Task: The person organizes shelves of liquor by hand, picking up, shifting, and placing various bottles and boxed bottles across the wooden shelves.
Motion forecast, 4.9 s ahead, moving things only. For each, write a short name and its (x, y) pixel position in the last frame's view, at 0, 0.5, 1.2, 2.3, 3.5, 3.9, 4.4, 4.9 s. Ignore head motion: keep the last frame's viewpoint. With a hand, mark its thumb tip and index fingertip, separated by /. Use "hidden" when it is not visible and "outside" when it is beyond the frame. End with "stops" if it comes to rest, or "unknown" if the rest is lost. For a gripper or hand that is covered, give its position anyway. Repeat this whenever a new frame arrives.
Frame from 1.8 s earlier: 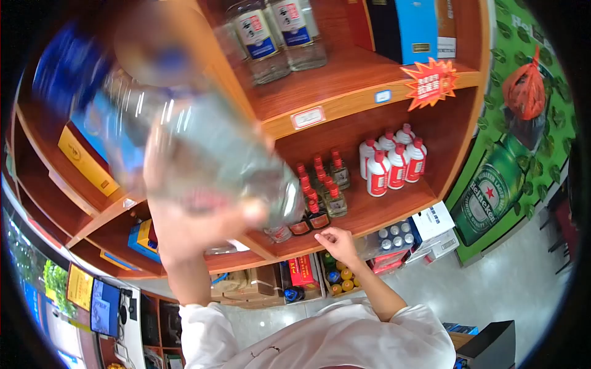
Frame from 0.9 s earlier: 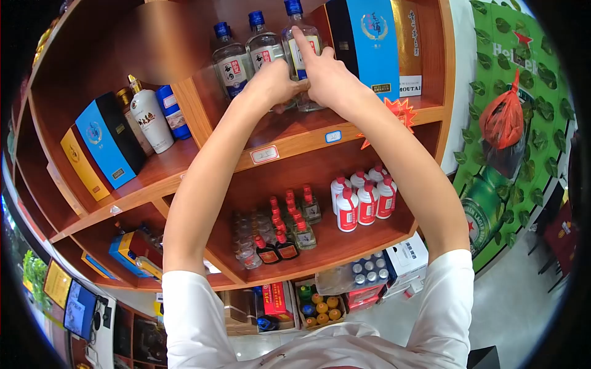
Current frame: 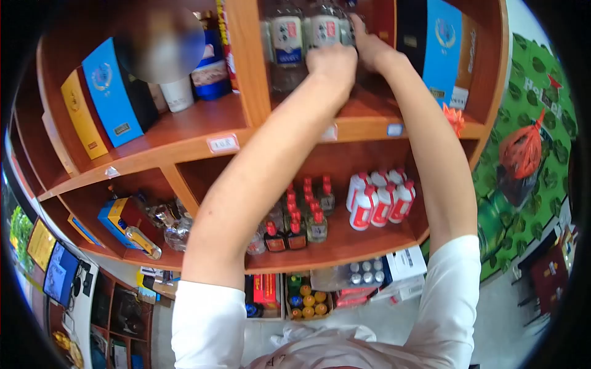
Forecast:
clear liquor bottle with blue cap: hidden hidden hidden (85, 127) (77, 128) (52, 150) (61, 320) outside
left hand: (342, 67)/(341, 63) (348, 63)/(337, 58) (190, 328)/(190, 330) (99, 304)/(102, 304) (82, 263)/(84, 261) (80, 266)/(83, 265) (69, 314)/(90, 310) outside
right hand: (362, 48)/(349, 17) (391, 63)/(381, 42) (145, 333)/(123, 321) (184, 323)/(188, 324) (65, 133)/(64, 113) (43, 157)/(39, 143) (49, 307)/(40, 295) (122, 364)/(118, 361)

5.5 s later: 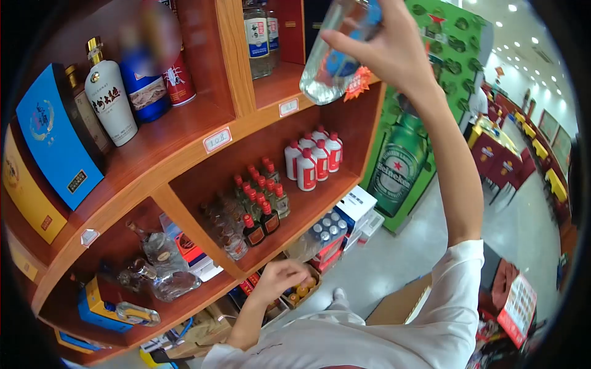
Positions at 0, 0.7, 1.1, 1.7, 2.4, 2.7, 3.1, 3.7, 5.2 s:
clear liquor bottle with blue cap: (344, 46) (284, 38) stops
left hand: (303, 276)/(307, 275) (299, 239)/(301, 236) (310, 236)/(312, 235) (321, 230)/(321, 228) (299, 323)/(297, 322) outside/(327, 368) outside (291, 358)/(291, 356) outside
right hand: (333, 33)/outside (269, 33)/(272, 4) (284, 43)/(267, 7) (293, 42)/(274, 11) (373, 219)/(355, 228) (271, 301)/(258, 295) (352, 303)/(357, 300) (348, 296)/(349, 298) (407, 317)/(407, 315)

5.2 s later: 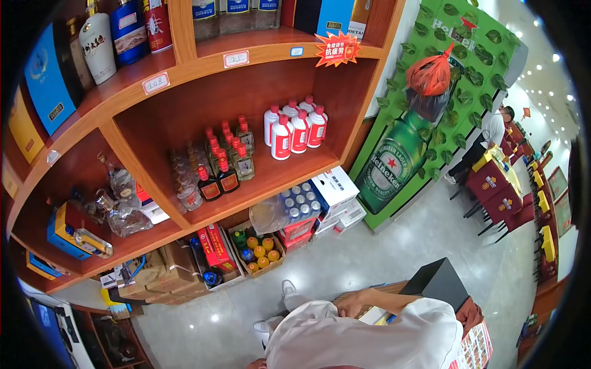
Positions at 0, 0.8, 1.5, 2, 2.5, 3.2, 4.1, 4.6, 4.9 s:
blue and navy liquor box: (323, 15) (323, 15) (323, 15) outside outside (140, 330) (83, 333) (63, 295) (57, 277)
left hand: (275, 365)/(273, 359) outside/(268, 368) (245, 334)/(247, 332) (272, 291)/(269, 279) (262, 275)/(259, 272) outside/(135, 348) (65, 341)/(73, 333) (45, 293)/(53, 292) (50, 300)/(49, 288)
right hand: (345, 323)/(347, 321) (331, 312)/(329, 313) (306, 170)/(300, 157) outside outside (118, 365)/(102, 348) unknown

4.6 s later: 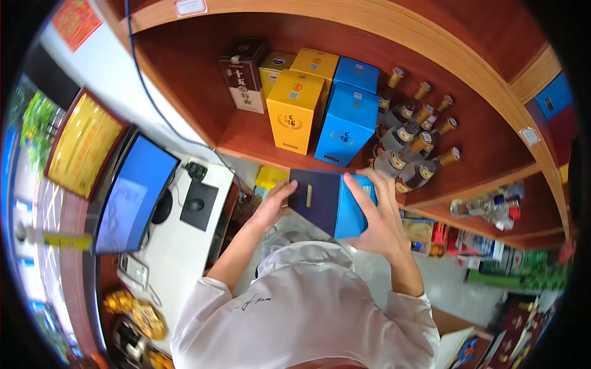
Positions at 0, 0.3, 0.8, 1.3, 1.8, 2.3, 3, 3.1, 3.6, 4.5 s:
blue and navy liquor box: (332, 203) (323, 162) (332, 156) (327, 159) (332, 169) (333, 164) (338, 165) stops
brown and white liquor box: (244, 78) (244, 78) (244, 78) (244, 78) (244, 78) (240, 81) (180, 113) (136, 103) hidden outside
left hand: (294, 185)/(301, 183) (306, 205)/(299, 173) (318, 191)/(310, 163) (324, 199)/(308, 159) (335, 195)/(316, 153) (328, 196)/(315, 152) (330, 200)/(329, 171) (330, 198)/(328, 169) (333, 199)/(316, 153) (333, 197)/(315, 155)
right hand: (347, 229)/(346, 177) (320, 188)/(321, 126) (324, 176)/(330, 126) (315, 172)/(327, 125) (263, 133)/(270, 83) (232, 90)/(229, 59) (160, 163)/(121, 106) unknown

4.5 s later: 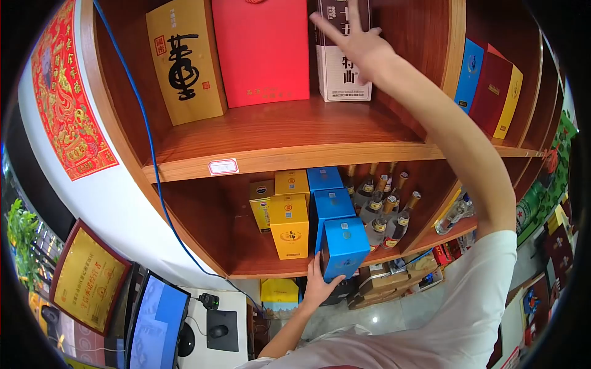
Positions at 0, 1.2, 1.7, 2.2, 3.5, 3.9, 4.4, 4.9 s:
shiny gold liquor box: (261, 205) (261, 205) (261, 205) (256, 205) (455, 31) (485, 102) (456, 93) (423, 66)
left hand: (345, 276)/(317, 252) (340, 277)/(313, 253) (264, 251)/(263, 248) (274, 218)/(251, 193) unknown
right hand: (363, 72)/(324, 18) (247, 211)/(258, 202) (253, 194)/(260, 194) (254, 195)/(255, 189) (250, 200)/(250, 195) (257, 199)/(253, 196) stops

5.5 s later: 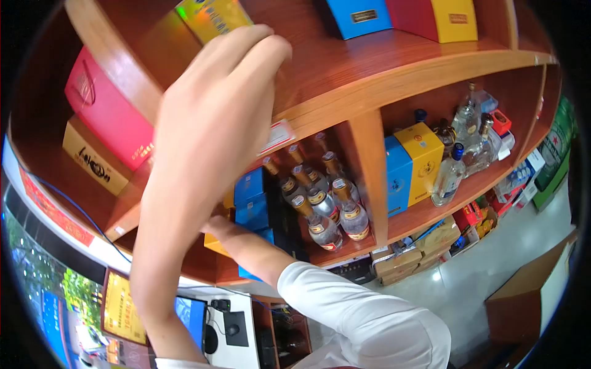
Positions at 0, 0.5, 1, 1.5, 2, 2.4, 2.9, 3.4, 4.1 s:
yellow and red liquor box: (216, 244) (216, 244) (223, 241) (180, 258) (183, 254) (183, 239) (163, 256) stops
yellow and red liquor box: (225, 196) (225, 196) (225, 196) (225, 196) (225, 196) (225, 196) (227, 227) (196, 249) (185, 255)
left hand: (254, 75)/(269, 60) (219, 260)/(198, 246) (253, 253)/(215, 248) (222, 257)/(193, 258) (227, 249)/(197, 254) (221, 232)/(197, 237) (253, 230)/(222, 230) (237, 253)/(206, 258) (223, 255)/(200, 264)
right hand: (201, 222)/(198, 216) (196, 210)/(199, 209) (203, 208)/(208, 193) (198, 209)/(206, 202) (210, 211)/(209, 199) (210, 211)/(211, 199) (207, 215)/(208, 205) (188, 207)/(199, 204) (191, 208)/(202, 205)

